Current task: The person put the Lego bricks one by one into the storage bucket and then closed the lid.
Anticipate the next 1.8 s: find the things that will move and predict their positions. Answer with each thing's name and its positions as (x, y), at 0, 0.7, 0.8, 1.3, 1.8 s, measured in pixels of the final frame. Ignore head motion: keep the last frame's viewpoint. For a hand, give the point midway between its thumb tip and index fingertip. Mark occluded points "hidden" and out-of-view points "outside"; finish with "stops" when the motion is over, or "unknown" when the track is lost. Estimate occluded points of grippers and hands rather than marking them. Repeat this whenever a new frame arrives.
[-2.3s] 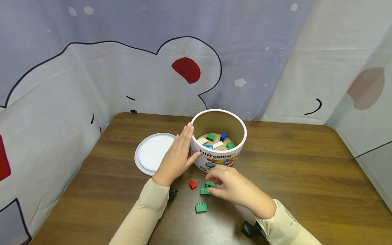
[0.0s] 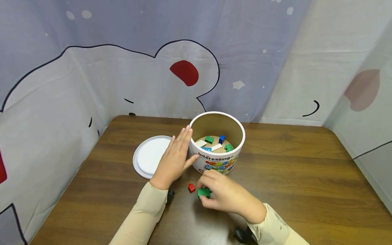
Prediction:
green Lego brick: (204, 193) (214, 157) (216, 151) (213, 138) hidden
right hand: (199, 192) (211, 156) (212, 150) (210, 138) (209, 138)

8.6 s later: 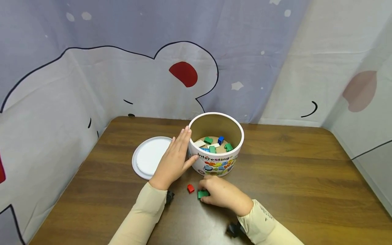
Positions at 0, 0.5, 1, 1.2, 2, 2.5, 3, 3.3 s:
green Lego brick: (203, 195) (204, 193) (204, 187) (205, 183) (216, 154) (220, 141) hidden hidden
right hand: (200, 195) (200, 194) (200, 188) (201, 183) (212, 154) (216, 140) (217, 138) (216, 143)

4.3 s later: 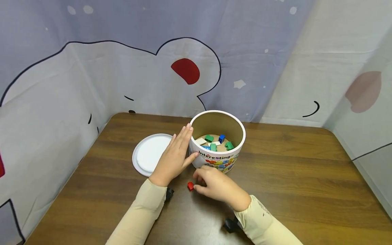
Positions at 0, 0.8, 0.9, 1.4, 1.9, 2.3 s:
small red Lego brick: (190, 186) (190, 187) (190, 187) (197, 184) (207, 165) (217, 142)
right hand: (193, 182) (191, 187) (191, 188) (198, 185) (207, 166) (218, 145)

